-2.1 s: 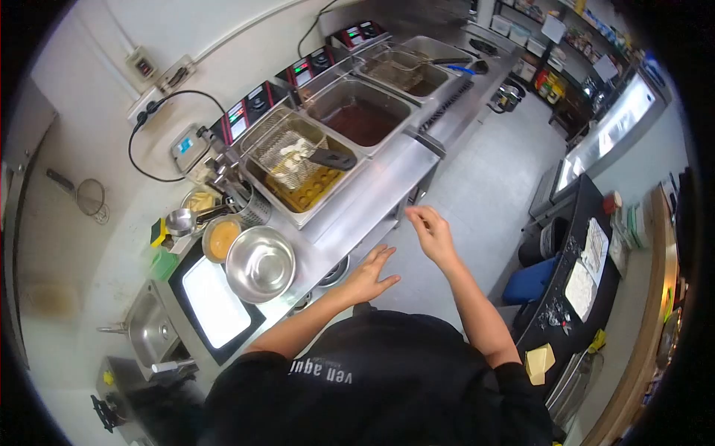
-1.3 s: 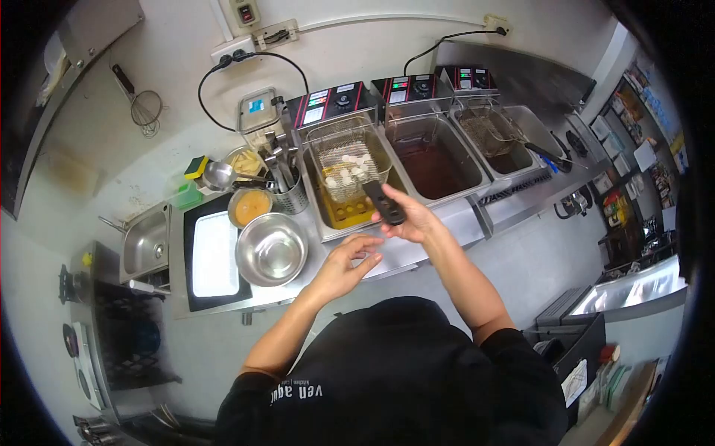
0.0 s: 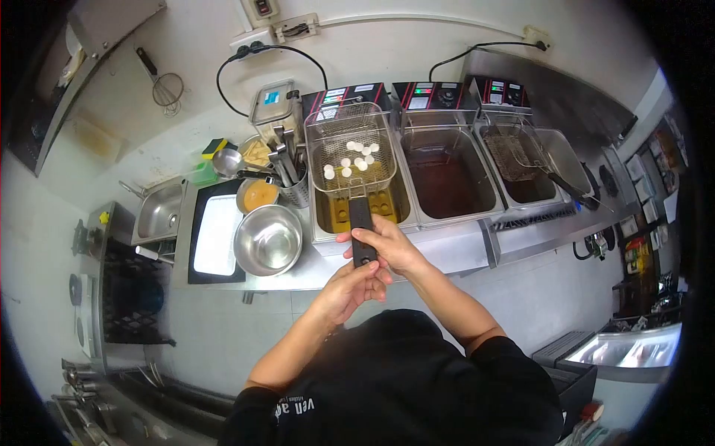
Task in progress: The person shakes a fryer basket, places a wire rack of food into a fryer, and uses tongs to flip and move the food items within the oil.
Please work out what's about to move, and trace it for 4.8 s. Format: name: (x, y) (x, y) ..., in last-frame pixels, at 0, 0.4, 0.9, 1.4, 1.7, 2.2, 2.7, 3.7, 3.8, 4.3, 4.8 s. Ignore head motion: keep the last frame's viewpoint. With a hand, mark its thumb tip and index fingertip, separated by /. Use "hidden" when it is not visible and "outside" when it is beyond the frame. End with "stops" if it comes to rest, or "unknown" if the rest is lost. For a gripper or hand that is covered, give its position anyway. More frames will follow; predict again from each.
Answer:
wire fryer basket with round white food pieces: (351, 153) (346, 155) (354, 166) (352, 167) (353, 165) (389, 143) (356, 158) (355, 167) stops
right hand: (357, 227)/(350, 225) (354, 230)/(345, 231) (362, 236)/(354, 236) (361, 235)/(352, 240) (362, 235)/(354, 237) (409, 216)/(403, 214) (368, 203)/(362, 203) (389, 195)/(364, 212) (396, 206)/(374, 215) (493, 391)/(490, 385) outside

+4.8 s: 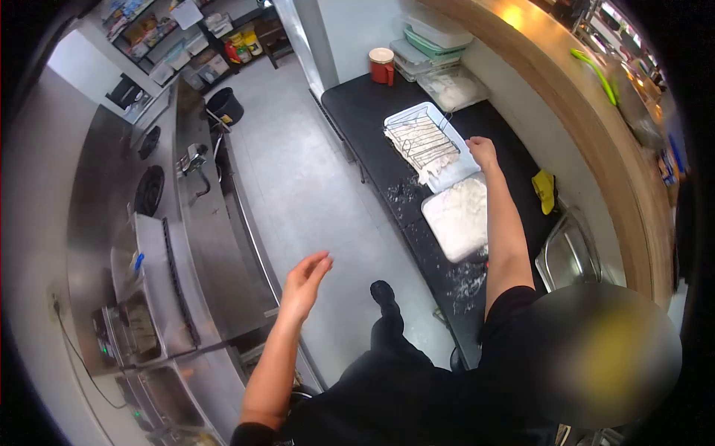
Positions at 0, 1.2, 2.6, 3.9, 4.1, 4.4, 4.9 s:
dark wire fryer basket with black handle: (134, 329) (134, 329) (134, 329) (137, 329) (123, 338) (150, 391) (177, 402)
wire rack of battered food strips: (422, 145) (385, 141) (179, 401) stops
left hand: (324, 260)/(326, 252) (355, 149)/(362, 154) (165, 441)/(173, 429) outside outside outside outside
right hand: (466, 138)/(469, 138) (411, 91)/(412, 89) (139, 379)/(141, 376) (133, 325)/(125, 313) (111, 339)/(105, 326) (143, 396)/(134, 385) (180, 410)/(174, 398)

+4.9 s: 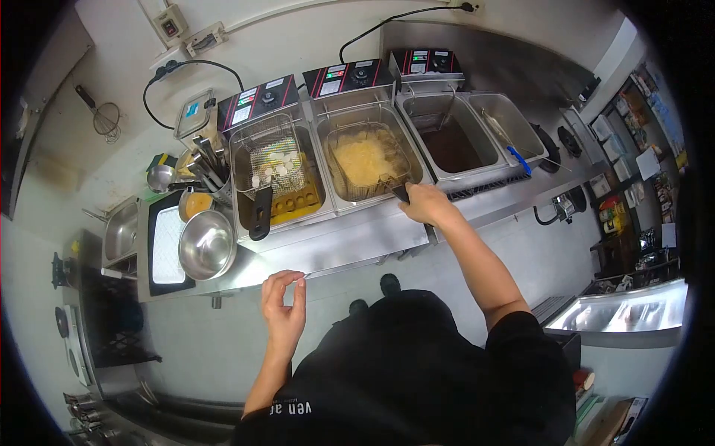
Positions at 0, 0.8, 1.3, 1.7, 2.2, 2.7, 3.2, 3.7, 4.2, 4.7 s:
left hand: (301, 278)/(299, 275) (339, 282)/(339, 278) (442, 217)/(434, 209) (372, 256)/(361, 252) (310, 305)/(300, 308) (273, 324)/(270, 322) (275, 289)/(271, 285) (249, 246)/(265, 255) (245, 259)/(262, 274) (257, 261)/(271, 275)
right hand: (403, 203)/(412, 192) (410, 218)/(419, 194) (391, 146)/(382, 129) (322, 86)/(312, 82) (336, 286)/(326, 266) (307, 266)/(307, 256) (252, 190)/(249, 212) (244, 201)/(246, 210) (243, 231)/(246, 239) (250, 234)/(250, 244)

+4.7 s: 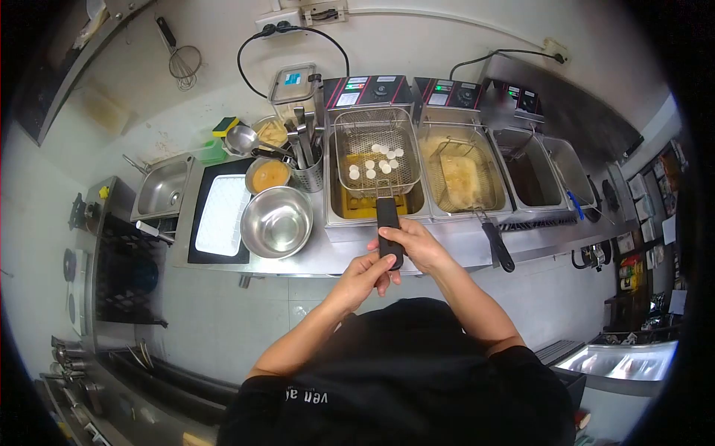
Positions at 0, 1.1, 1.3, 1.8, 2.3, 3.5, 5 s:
wire fryer basket with round white food pieces: (377, 156) (374, 157) (374, 149) (374, 163) (372, 165) (368, 172) (371, 183)
left hand: (390, 252)/(396, 269) (396, 229)/(406, 236) (399, 224)/(411, 230) (401, 242)/(410, 247) (389, 251)/(397, 252) (398, 257)/(400, 251) (313, 250)/(322, 248)
right hand: (385, 223)/(377, 233) (388, 206)/(380, 218) (392, 202)/(384, 215) (392, 219)/(385, 231) (382, 225)/(374, 238) (387, 234)/(379, 241) (302, 132)/(294, 125)

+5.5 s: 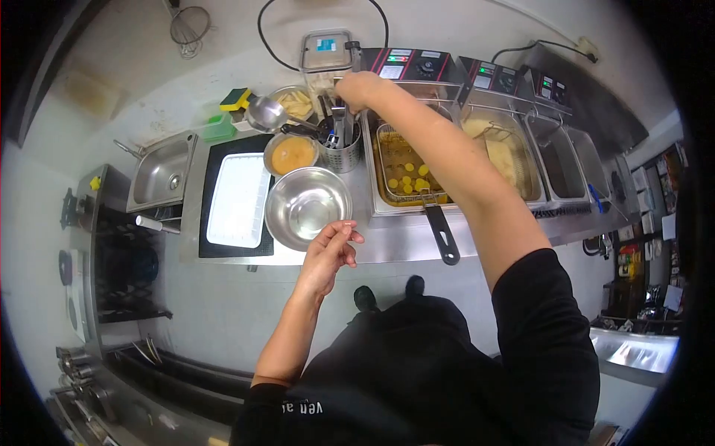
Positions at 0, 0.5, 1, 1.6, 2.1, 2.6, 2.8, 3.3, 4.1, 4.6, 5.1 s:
wire fryer basket with round white food pieces: (409, 167) (409, 167) (409, 167) (409, 167) (409, 167) (409, 167) (409, 167) (409, 167) (416, 162) (428, 146) (440, 130)
metal tongs: (347, 115) (341, 107) (360, 62) (414, 125) (438, 95) (489, 126) (483, 144) (481, 156) (485, 137) (512, 124) (529, 106)
left hand: (347, 224)/(355, 222) (343, 214)/(353, 210) (357, 220)/(364, 217) (368, 131)/(382, 92) (439, 166)/(428, 146) (395, 252)/(391, 248) (432, 258)/(430, 253) (432, 261)/(428, 256) (446, 221)/(453, 226) (469, 225)/(465, 225) (486, 202)/(484, 203)
right hand: (353, 111)/(347, 98) (333, 88)/(337, 73) (363, 21)/(364, 13) (480, 130)/(478, 103) (492, 129)/(479, 112) (515, 124)/(514, 115) (515, 136)/(514, 130) (509, 141)/(508, 141) (518, 127)/(517, 128) (548, 125)/(545, 124) (554, 115)/(556, 110)

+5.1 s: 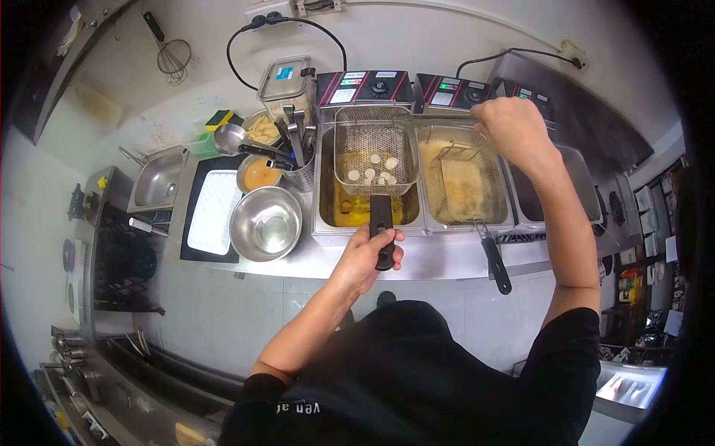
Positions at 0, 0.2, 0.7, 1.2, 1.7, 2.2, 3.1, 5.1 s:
metal tongs: (447, 118) (451, 114) (439, 110) (374, 115) (279, 155) (286, 152) hidden hidden
left hand: (391, 226)/(393, 226) (391, 216)/(394, 217) (381, 211)/(394, 215) (320, 233)/(335, 231) (296, 248)/(306, 241) (290, 253)/(298, 245) (369, 281)/(371, 278) (481, 279)/(478, 274)
right hand: (483, 124)/(487, 118) (484, 122)/(490, 115) (476, 120)/(482, 114) (413, 112)/(417, 105) (278, 135)/(283, 132) (279, 151)/(282, 135) (501, 84)/(520, 90) (502, 250)/(488, 259)

